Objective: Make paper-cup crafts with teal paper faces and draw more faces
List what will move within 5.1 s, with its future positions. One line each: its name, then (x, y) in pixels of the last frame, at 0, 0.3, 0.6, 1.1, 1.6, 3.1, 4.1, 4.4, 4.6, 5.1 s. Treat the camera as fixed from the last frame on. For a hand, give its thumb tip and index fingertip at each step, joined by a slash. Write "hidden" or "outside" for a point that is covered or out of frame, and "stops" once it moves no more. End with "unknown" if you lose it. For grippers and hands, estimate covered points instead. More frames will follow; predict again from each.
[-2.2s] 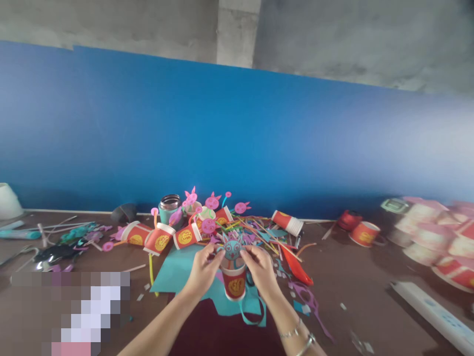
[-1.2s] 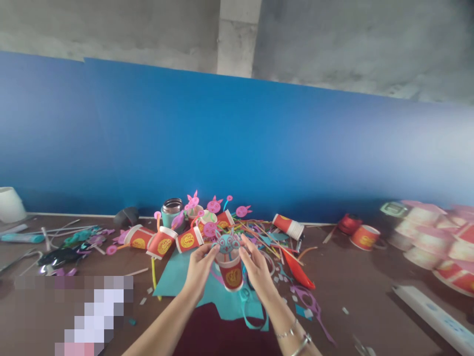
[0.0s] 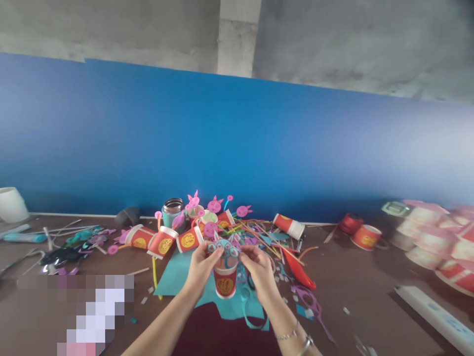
red paper cup with teal cat face: (226, 280) (224, 280) (223, 282) (225, 288) (228, 281) (230, 271) (234, 292) (237, 289) (237, 281) (230, 266)
left hand: (223, 247)/(220, 249) (224, 249)/(219, 252) (225, 249)/(219, 252) (223, 248)/(219, 250) (221, 246)/(217, 247) (218, 244)/(218, 244) (227, 253)/(225, 243) (231, 259)/(226, 239) (232, 263)/(228, 241) (234, 264)/(223, 240)

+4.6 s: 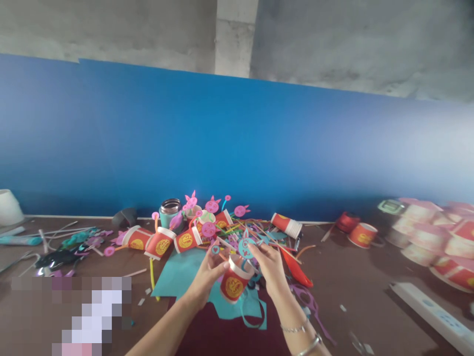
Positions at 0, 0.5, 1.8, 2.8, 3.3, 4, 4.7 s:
red paper cup with teal cat face: (235, 281) (228, 266) (227, 263) (225, 266) (222, 270) (226, 278) (225, 281)
left hand: (229, 263)/(225, 241) (232, 263)/(221, 240) (213, 246)/(217, 244) (208, 244)/(208, 243) (210, 244)/(211, 247) (216, 245)/(217, 250) (218, 246)/(219, 251)
right hand: (249, 244)/(254, 258) (264, 238)/(260, 228) (231, 275)/(227, 257) (227, 277)/(224, 260) (235, 261)/(230, 252) (233, 247)/(236, 251) (230, 246)/(234, 240)

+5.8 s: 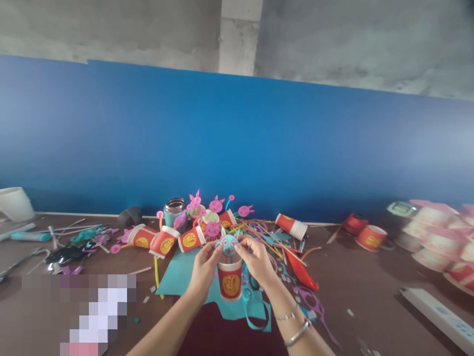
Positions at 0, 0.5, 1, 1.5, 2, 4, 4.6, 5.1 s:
red paper cup with teal cat face: (230, 280) (228, 278) (228, 282) (230, 283) (226, 290) (221, 266) (196, 224) (185, 220)
left hand: (224, 245)/(225, 243) (222, 246)/(221, 251) (220, 244)/(222, 240) (225, 250)/(225, 255) (223, 252)/(225, 254) (207, 235)/(210, 237) (199, 223)/(188, 220) (187, 217)/(181, 216)
right hand: (236, 244)/(237, 252) (233, 246)/(234, 252) (234, 246)/(243, 262) (230, 247)/(230, 255) (230, 246)/(226, 250) (219, 276)/(223, 249) (227, 251)/(230, 235) (239, 245)/(237, 240)

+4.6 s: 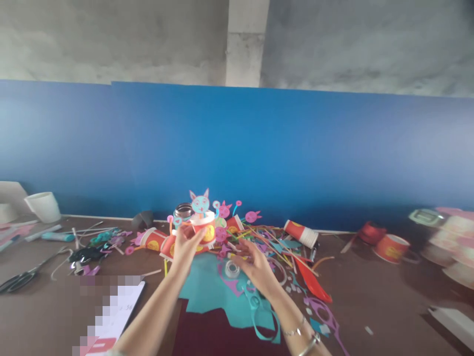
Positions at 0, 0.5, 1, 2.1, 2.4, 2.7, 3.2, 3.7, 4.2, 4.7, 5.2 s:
red paper cup with teal cat face: (204, 228) (194, 224) hidden (192, 225) stops
red paper cup with yellow emblem: (294, 229) (294, 229) (294, 229) (268, 234) (258, 244) (240, 239) (218, 256) (217, 261) (219, 264) (220, 260) (225, 262)
stack of red paper cups: (305, 235) (305, 235) (305, 235) (282, 237) (272, 247) (275, 238) (298, 238) stops
black-handled scissors: (265, 287) (265, 287) (265, 287) (265, 287) (265, 287) (265, 287) (265, 287) (267, 276) (269, 278) (254, 284) (247, 264)
left hand: (207, 228)/(197, 225) (196, 222)/(190, 221) unknown
right hand: (234, 256)/(238, 240) (247, 251)/(244, 246) (264, 247)/(259, 247) (280, 243)/(269, 223) (267, 259)/(261, 233) (278, 251)/(275, 229) (277, 246)/(276, 243) (273, 280)/(267, 276) (275, 284)/(268, 267) (245, 265)/(248, 273) (244, 267)/(243, 272)

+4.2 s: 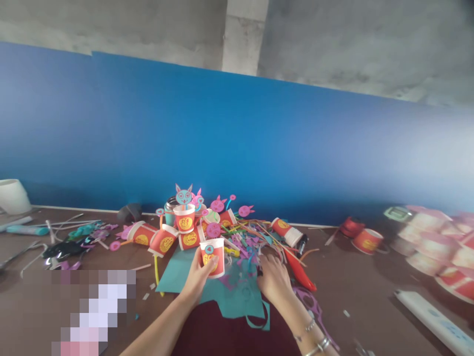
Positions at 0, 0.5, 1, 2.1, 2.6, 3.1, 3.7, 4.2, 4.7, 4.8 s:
red paper cup with yellow emblem: (213, 257) (213, 254) (218, 256) (214, 253) (212, 250) (218, 253) (208, 248) (214, 255) stops
black-handled scissors: (259, 269) (248, 277) (239, 258) (234, 288) (242, 288) (241, 290) (247, 290) (245, 264) (246, 268) (247, 269)
left hand: (217, 255)/(212, 245) (223, 259)/(205, 241) (224, 262)/(210, 243) (223, 261)/(212, 243) (217, 258)/(206, 239) (220, 261)/(210, 241) (217, 254)/(205, 240) (210, 247)/(218, 248) stops
right hand: (265, 275)/(259, 259) (239, 258)/(241, 266) (236, 260)/(236, 265) (227, 275)/(231, 285) (231, 267)/(236, 283) (229, 276)/(229, 290) (236, 277)/(231, 289) (241, 266)/(239, 263) stops

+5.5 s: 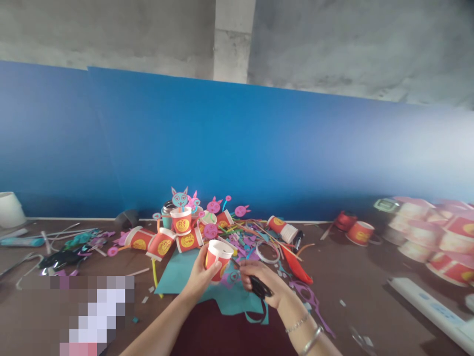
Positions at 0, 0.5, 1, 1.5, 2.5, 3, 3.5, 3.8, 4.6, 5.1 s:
red paper cup with yellow emblem: (218, 260) (209, 254) (208, 253) (215, 256) (216, 256) (214, 255) (213, 254) (213, 254) (207, 251) (208, 251)
black-handled scissors: (253, 280) (244, 273) (238, 265) stops
left hand: (220, 258)/(215, 244) (203, 244)/(216, 247) (202, 244)/(215, 244) (208, 246)/(221, 250) (209, 246)/(223, 251) (208, 244)/(221, 248) (207, 245)/(220, 247) (206, 244)/(219, 248) (200, 243)/(212, 245) (202, 243)/(213, 246)
right hand: (241, 270)/(240, 269) (247, 268)/(242, 268) (229, 271)/(228, 262) (237, 274)/(229, 257) (240, 271)/(230, 252) (240, 271)/(230, 253) (239, 271)/(229, 254) (241, 270)/(231, 255) (242, 271)/(232, 256) (239, 274)/(229, 258)

